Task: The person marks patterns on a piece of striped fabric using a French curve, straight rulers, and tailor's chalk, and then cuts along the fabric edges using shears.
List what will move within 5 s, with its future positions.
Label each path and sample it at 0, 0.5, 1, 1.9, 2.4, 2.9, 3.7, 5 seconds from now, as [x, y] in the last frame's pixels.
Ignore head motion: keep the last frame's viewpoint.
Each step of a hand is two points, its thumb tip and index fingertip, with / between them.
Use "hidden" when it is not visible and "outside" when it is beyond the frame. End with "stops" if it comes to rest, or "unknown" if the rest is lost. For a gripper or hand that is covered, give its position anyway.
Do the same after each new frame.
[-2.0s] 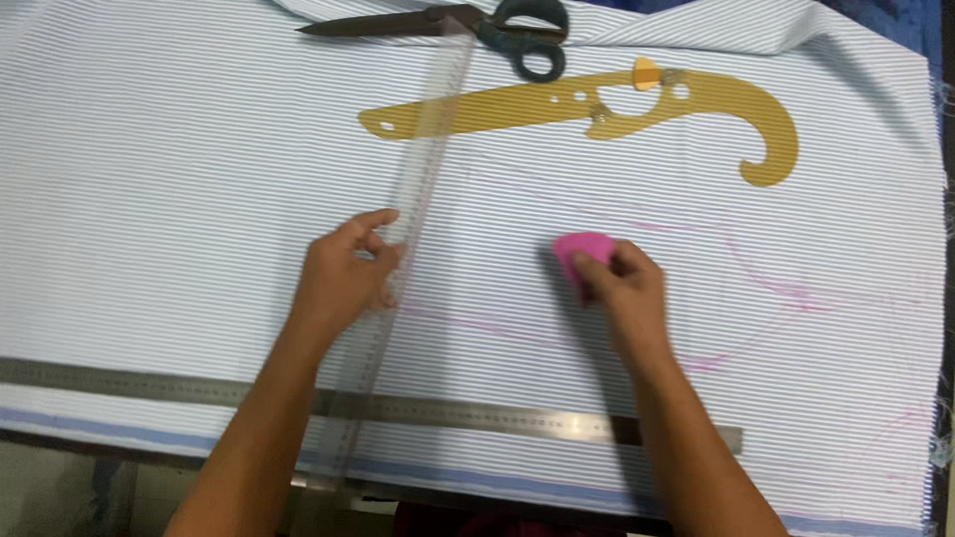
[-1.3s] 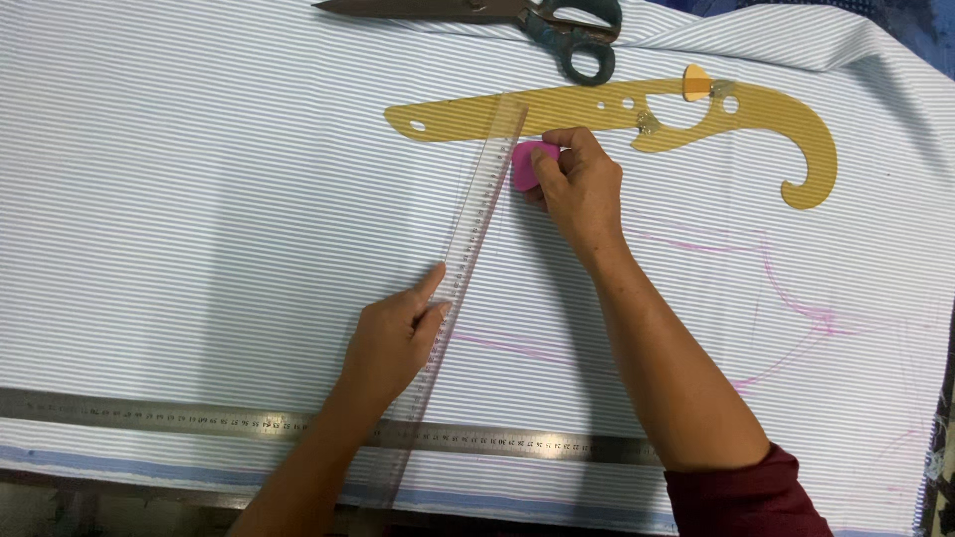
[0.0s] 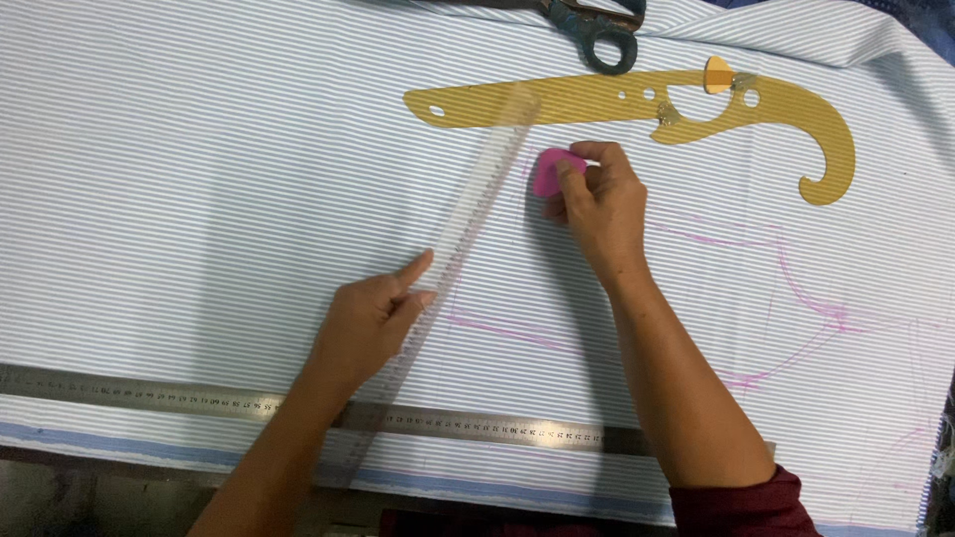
clear plastic ruler: [436, 286] [443, 305] [417, 301] [417, 306] [433, 313] [423, 314] [540, 342] [608, 323]
pink tailor's chalk: [557, 172] [538, 180] [524, 204] [490, 238] [466, 283] [574, 368] [943, 484] [792, 433]
long steel ruler: [380, 418] [380, 418] [380, 418] [380, 418] [380, 418] [380, 418] [380, 418] [363, 405]
left hand: [424, 298]/[425, 261] [430, 319]/[433, 277] [400, 319]/[408, 277] [401, 323]/[406, 286] [414, 341]/[412, 299] [421, 366]/[420, 315] [646, 347]/[668, 333] [553, 468]/[546, 429]
right hand: [565, 164]/[569, 152] [543, 175]/[549, 164] [537, 197]/[540, 181] [498, 236]/[508, 216] [470, 285]/[476, 262] [575, 365]/[574, 350] [927, 473]/[913, 471] [739, 420]/[757, 408]

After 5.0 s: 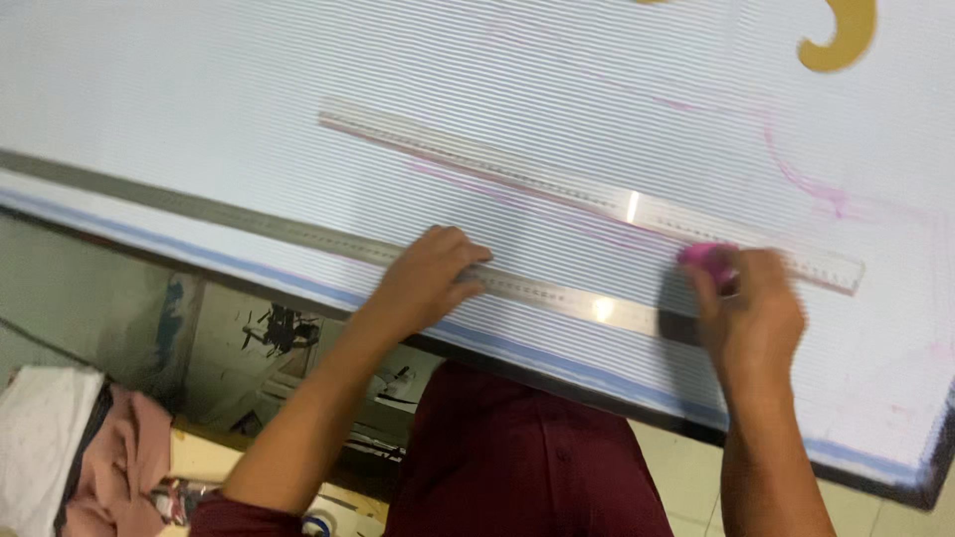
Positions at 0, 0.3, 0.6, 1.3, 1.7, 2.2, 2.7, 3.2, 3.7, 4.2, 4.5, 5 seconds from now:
clear plastic ruler: [589, 194] [589, 194] [589, 194] [589, 194] [589, 194] [573, 197] [515, 202] [430, 194] [471, 200] [573, 263] [585, 272] [598, 275]
pink tailor's chalk: [707, 264] [691, 259] [691, 259] [691, 259] [691, 259] [691, 259] [691, 259] [691, 259] [660, 266] [799, 344] [762, 312] [621, 282]
long steel ruler: [358, 248] [356, 239] [359, 247] [411, 142] [436, 61] [472, 77] [472, 106] [487, 148] [527, 156] stops
left hand: [485, 287]/[488, 259] [490, 297]/[484, 270] [468, 296]/[465, 259] [402, 145]/[411, 112] [473, 73]/[479, 36] [485, 164]/[486, 134] [444, 161]/[445, 147] [382, 166]/[366, 162] [385, 164]/[368, 160] [508, 266]/[507, 230] [521, 273]/[525, 238] [580, 273]/[578, 269]
right hand: [675, 274]/[700, 269] [586, 327]/[605, 299] [585, 320]/[602, 319] [634, 234]/[648, 192] [687, 133]/[700, 95] [730, 149]/[744, 116] [728, 196]/[743, 162] [746, 206]/[750, 192] [625, 272]/[676, 270] [783, 339]/[777, 337] [737, 308]/[746, 306] [610, 286]/[640, 265]

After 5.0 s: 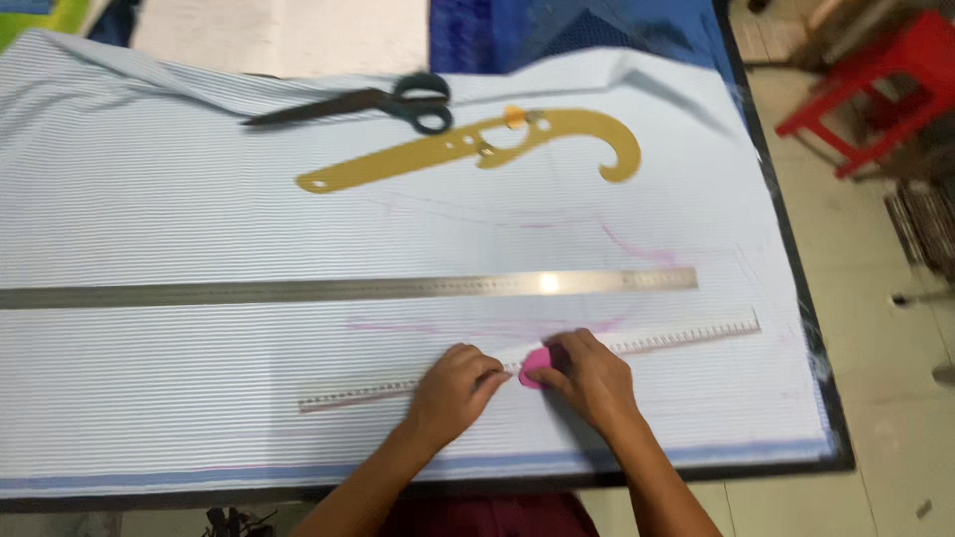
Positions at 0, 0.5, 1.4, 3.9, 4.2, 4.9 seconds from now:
clear plastic ruler: [522, 362] [573, 298] stops
pink tailor's chalk: [537, 367] [527, 358] [538, 263] hidden hidden hidden
large shears with dark teal handles: [370, 100] [370, 100] [362, 88] [900, 373] [896, 382] [882, 413]
blue fabric selvage strip: [537, 465] [537, 465] [537, 465] [680, 450] [682, 453] [674, 457]
left hand: [504, 371]/[501, 369] [358, 132]/[357, 118] [342, 107]/[350, 79] [834, 448]/[831, 451] [835, 450]/[830, 454] [826, 458]/[817, 453]
right hand: [532, 372]/[548, 345] [526, 348]/[541, 320] [544, 261]/[559, 253] outside unknown

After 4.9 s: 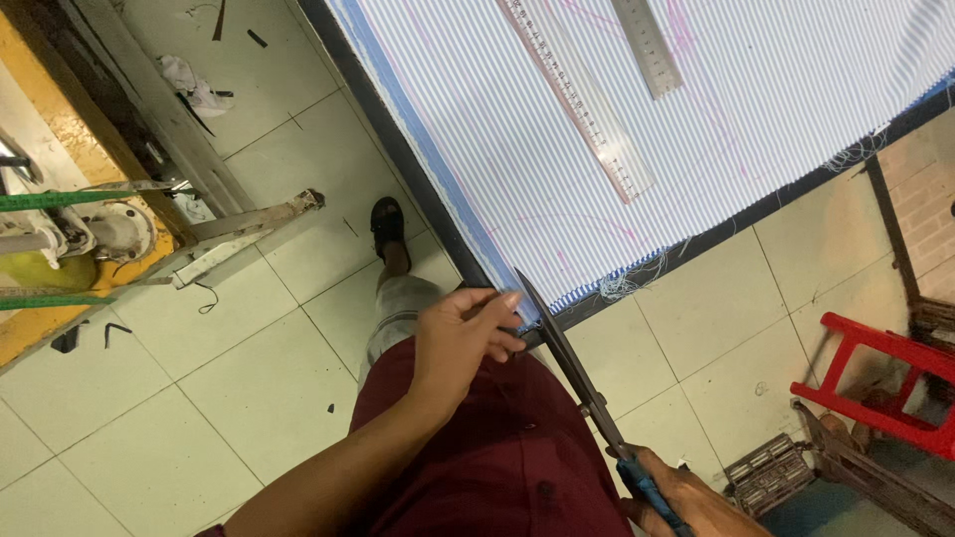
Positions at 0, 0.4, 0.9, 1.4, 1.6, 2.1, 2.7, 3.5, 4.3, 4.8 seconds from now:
large shears with dark teal handles: [594, 403] [587, 389] [595, 396] [569, 354] [565, 343] [552, 318] [543, 292] [511, 245] [460, 158] [438, 111]
blue fabric selvage strip: [430, 167] [428, 163] [427, 161] [416, 136] [415, 128] [401, 104] [387, 67] [373, 35] [360, 27] [348, 0]
left hand: [516, 296]/[517, 300] [518, 295]/[520, 303] [518, 294]/[520, 303] [517, 294]/[518, 304] [516, 294]/[514, 307] [517, 296]/[511, 311] [497, 273]/[485, 284] [422, 158]/[418, 134] [412, 154]/[422, 144] [407, 153]/[421, 149]
right hand: [625, 498]/[613, 467] [607, 493]/[601, 455] [632, 498]/[625, 458] [604, 453]/[598, 440] [592, 431]/[579, 417] [586, 411]/[576, 401] [553, 400]/[568, 357] [525, 340]/[529, 310] [475, 249]/[473, 249] [458, 201]/[458, 208]

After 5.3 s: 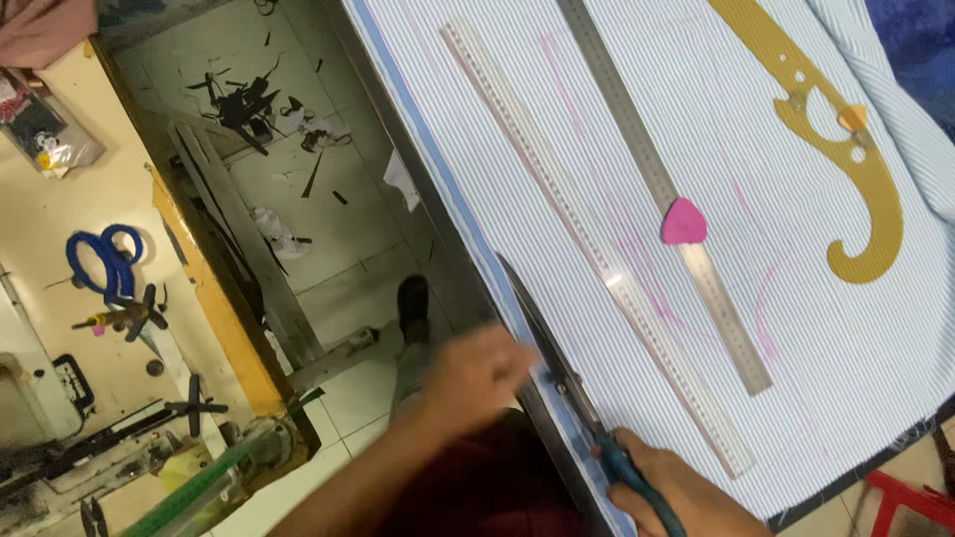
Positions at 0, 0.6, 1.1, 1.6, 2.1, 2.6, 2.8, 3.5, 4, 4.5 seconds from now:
large shears with dark teal handles: [571, 385] [566, 380] [567, 378] [544, 335] [523, 296] [498, 242] [491, 228] [461, 165] [445, 129] [450, 88]
blue fabric selvage strip: [507, 306] [492, 261] [488, 254] [481, 249] [475, 243] [473, 230] [472, 230] [447, 183] [444, 174] [436, 176]
left hand: [529, 359]/[524, 364] [481, 254]/[477, 241] [475, 241]/[478, 233] [468, 233]/[469, 233] [465, 239]/[468, 236] [464, 235]/[468, 230] [463, 234]/[470, 230] [416, 131]/[409, 115] [414, 131]/[411, 119] [426, 137]/[415, 117]
right hand: [609, 486]/[611, 489] [598, 478]/[586, 429] [594, 462]/[589, 429] [575, 425]/[568, 394] [555, 376]/[547, 362] [522, 317]/[526, 317] [517, 304]/[511, 302] [484, 239]/[486, 238] [460, 187]/[455, 194] [485, 141]/[477, 144]

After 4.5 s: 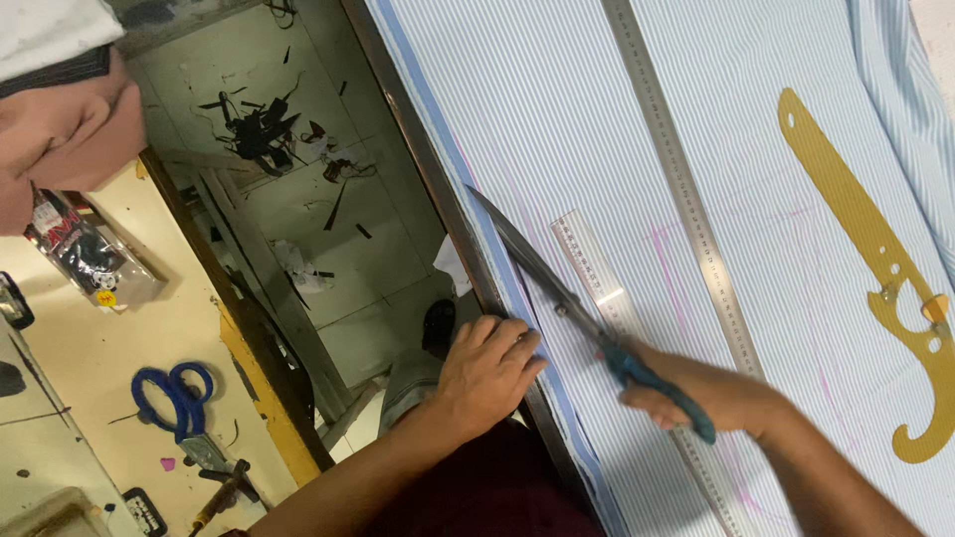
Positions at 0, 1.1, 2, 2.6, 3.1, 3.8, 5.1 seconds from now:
large shears with dark teal handles: [570, 304] [681, 465] outside outside outside outside outside
blue fabric selvage strip: [560, 410] outside [176, 352] hidden hidden hidden hidden
left hand: [546, 360]/[534, 335] outside [114, 420]/[95, 418] outside outside outside outside
right hand: [621, 398]/[596, 367] outside/[652, 518] outside outside unknown

